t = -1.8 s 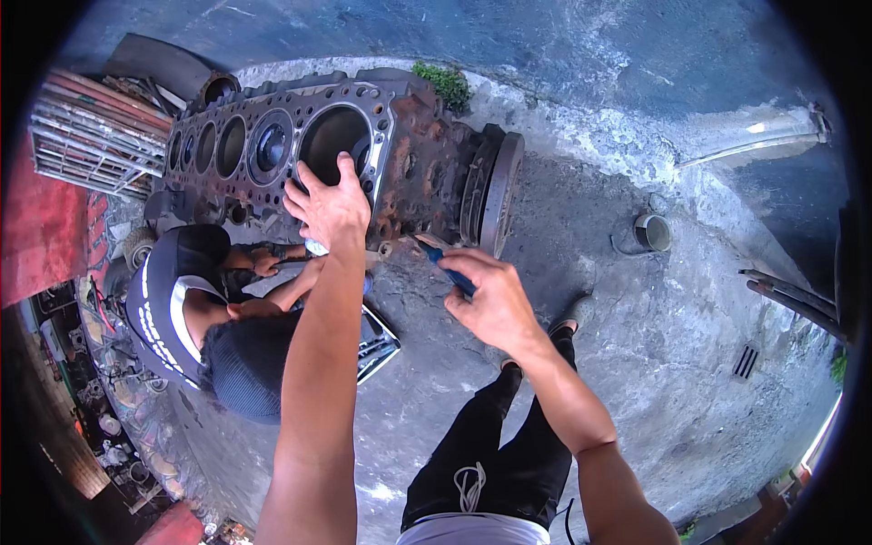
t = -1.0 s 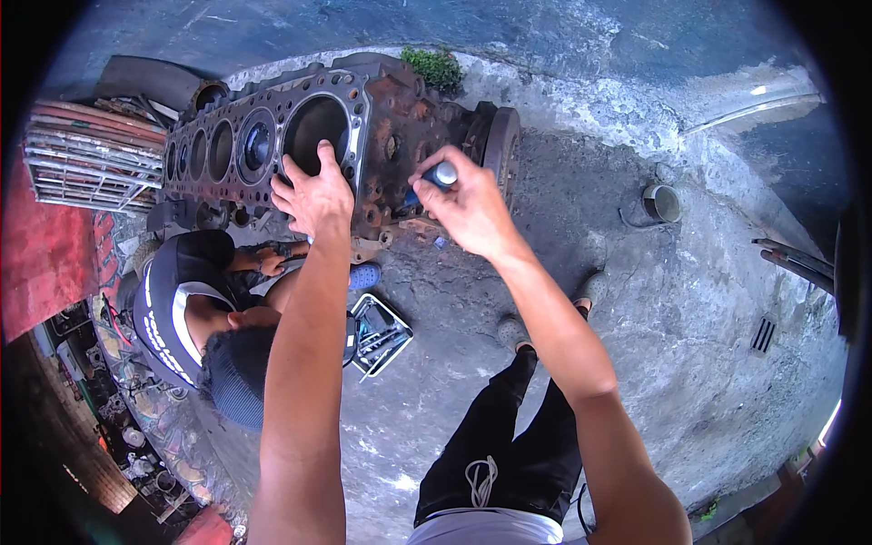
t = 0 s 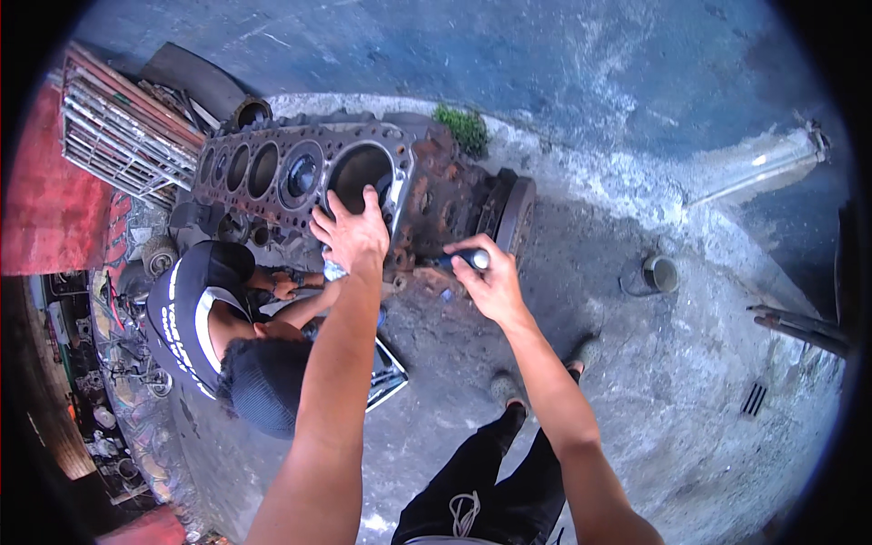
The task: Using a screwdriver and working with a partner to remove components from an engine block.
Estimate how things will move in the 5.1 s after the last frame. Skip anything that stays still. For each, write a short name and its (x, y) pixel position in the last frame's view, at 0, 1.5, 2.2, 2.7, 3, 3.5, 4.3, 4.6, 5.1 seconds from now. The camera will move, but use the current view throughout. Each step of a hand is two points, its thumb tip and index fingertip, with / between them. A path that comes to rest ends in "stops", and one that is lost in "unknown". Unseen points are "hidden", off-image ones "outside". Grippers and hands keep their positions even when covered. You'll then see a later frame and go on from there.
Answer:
blue-handled screwdriver: (459, 259) (438, 256) (454, 233) (469, 227) (477, 223) (504, 248) (449, 242) (461, 242) (454, 237)
right hand: (452, 262)/(457, 251) (431, 259)/(435, 246) (461, 217)/(463, 215) (490, 204)/(490, 207) (498, 205)/(497, 200) (521, 232)/(523, 230) (470, 213)/(471, 226) (491, 215)/(487, 229) (473, 202)/(472, 219)

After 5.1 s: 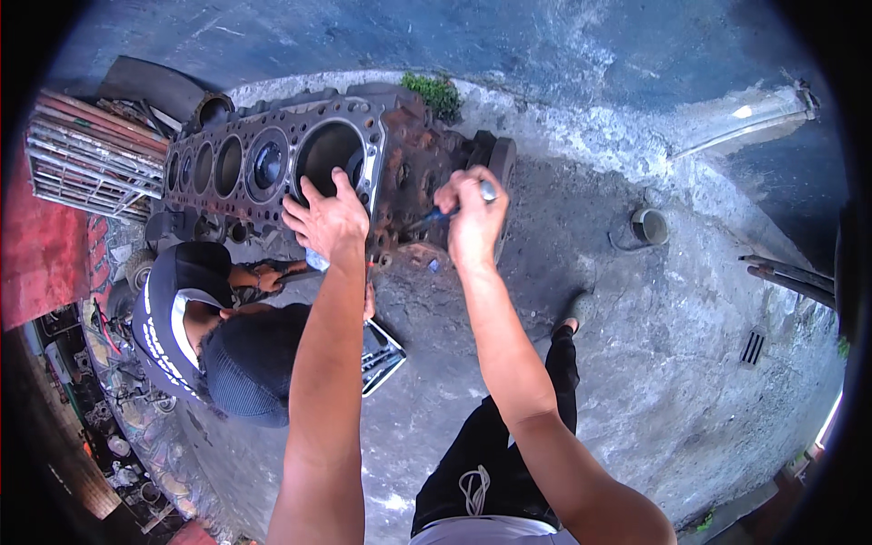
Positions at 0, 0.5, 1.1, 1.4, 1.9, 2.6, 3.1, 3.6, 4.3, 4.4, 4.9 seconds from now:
blue-handled screwdriver: (439, 213) (433, 216) (427, 222) (430, 213) (446, 217) (444, 233) (438, 273) (446, 302) (418, 298) (399, 303) (482, 264)
right hand: (455, 173)/(456, 191) (440, 172)/(441, 191) (430, 179)/(431, 194) (420, 173)/(423, 189) (424, 183)/(430, 202) (466, 208)/(471, 223) (407, 253)/(420, 263) (419, 312)/(435, 312) (391, 295)/(408, 291) (385, 325)/(390, 318) (482, 257)/(483, 268)

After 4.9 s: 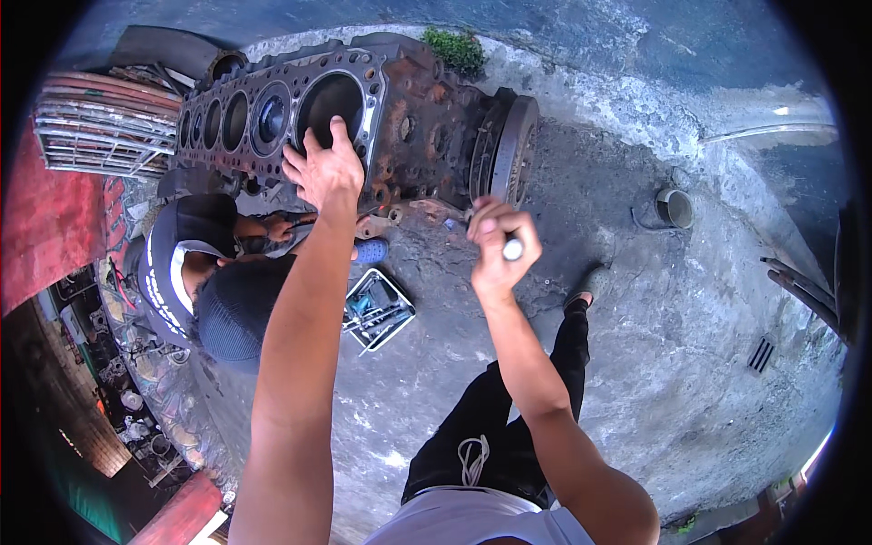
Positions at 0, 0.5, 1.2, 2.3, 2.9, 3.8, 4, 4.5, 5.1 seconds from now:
blue-handled screwdriver: (488, 228) (398, 263) (490, 196) (493, 169) (477, 175) (477, 198) (466, 198) (462, 210) (470, 191)
right hand: (487, 220)/(489, 232) (374, 267)/(384, 266) (518, 188)/(519, 180) (541, 158)/(536, 163) (508, 146)/(502, 167) (477, 162)/(478, 179) (482, 173)/(482, 190) (482, 181)/(480, 200) (517, 184)/(508, 200)

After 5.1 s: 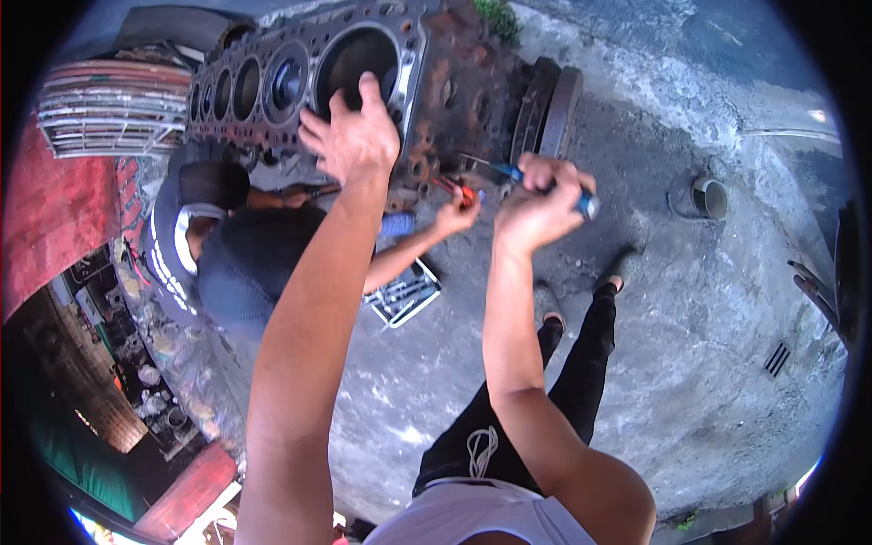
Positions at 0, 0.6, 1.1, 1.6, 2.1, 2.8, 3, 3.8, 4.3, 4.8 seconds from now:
blue-handled screwdriver: (518, 174) (522, 178) (524, 144) (521, 147) (514, 145) (522, 148) (533, 144) (529, 174) (527, 171) (529, 123)
left hand: (373, 78)/(338, 95) (367, 83)/(334, 100) (369, 80)/(335, 96) (375, 86)/(343, 102) (378, 84)/(345, 100) (369, 91)/(339, 107) (376, 90)/(345, 105) (375, 88)/(343, 104) (377, 91)/(345, 107) (380, 95)/(345, 109)
right hand: (572, 170)/(560, 187) (553, 155)/(549, 169) (551, 129)/(549, 141) (520, 125)/(526, 143) (520, 114)/(523, 130) (503, 110)/(513, 128) (520, 109)/(527, 122) (536, 185)/(531, 169) (548, 205)/(542, 165) (575, 154)/(539, 112)

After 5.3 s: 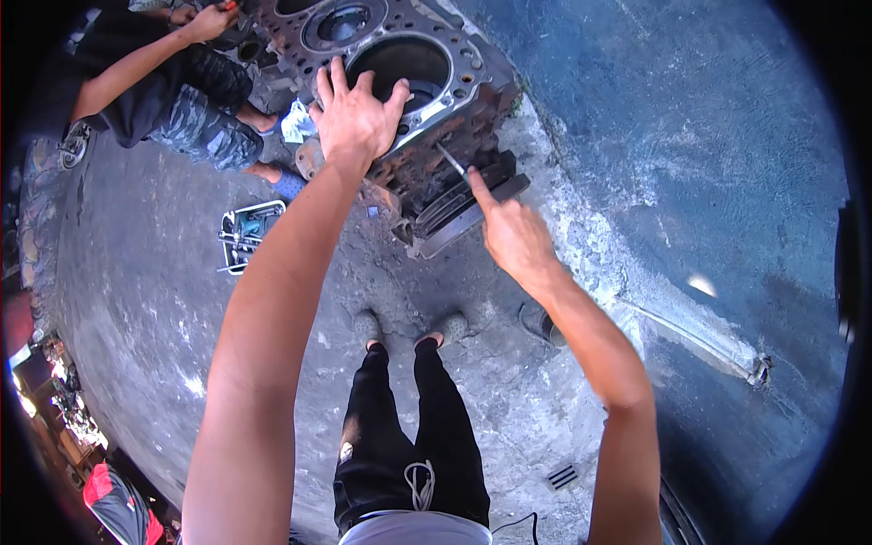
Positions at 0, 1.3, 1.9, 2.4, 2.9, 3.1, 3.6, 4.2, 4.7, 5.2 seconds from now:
blue-handled screwdriver: (467, 177) (458, 209) (412, 251) (407, 223) (460, 271) (472, 317) (385, 372) (393, 343) (426, 299) (358, 243)
left hand: (404, 87)/(366, 71) (399, 88)/(364, 75) (394, 89)/(361, 76) (402, 90)/(367, 81) (408, 79)/(374, 73) (411, 81)/(376, 73) (412, 76)/(381, 69) (421, 82)/(390, 75) (408, 70)/(378, 63) (405, 77)/(375, 72)
right hand: (499, 223)/(476, 170) (461, 238)/(458, 191) (405, 282)/(419, 253) (395, 236)/(411, 218) (450, 310)/(466, 298) (450, 368)/(467, 372) (393, 453)/(420, 430) (365, 461)/(389, 427) (422, 312)/(439, 303) (341, 275)/(359, 262)

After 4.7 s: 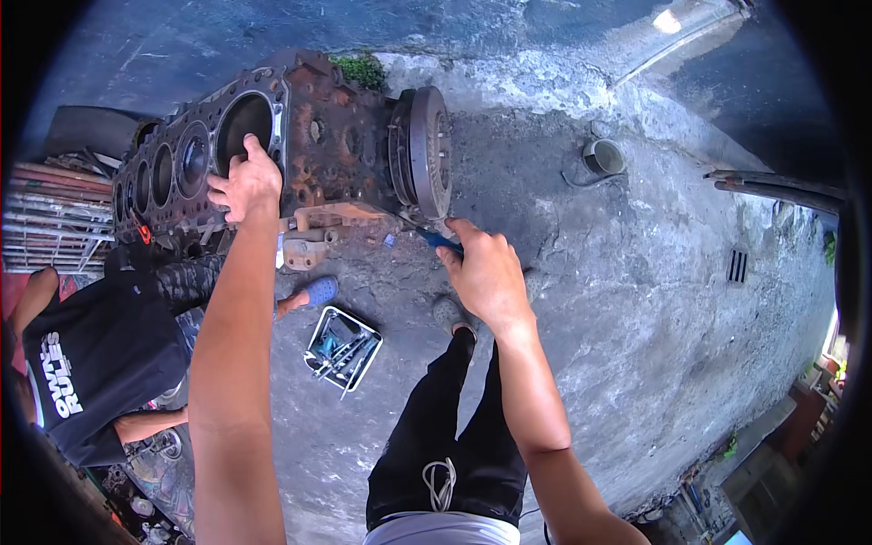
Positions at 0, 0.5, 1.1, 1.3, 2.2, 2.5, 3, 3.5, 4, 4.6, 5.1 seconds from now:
blue-handled screwdriver: (435, 238) (352, 264) (328, 224) (323, 239) (328, 234) (325, 234) (316, 245) (348, 235) (344, 237) (330, 224) (330, 218)
right hand: (443, 251)/(449, 230) (366, 298)/(370, 274) (335, 252)/(341, 220) (330, 270)/(336, 235) (342, 271)/(339, 233) (340, 267)/(334, 230) (322, 281)/(323, 252) (358, 254)/(357, 225) (359, 267)/(348, 230) (333, 258)/(337, 230) (317, 245)/(327, 222)

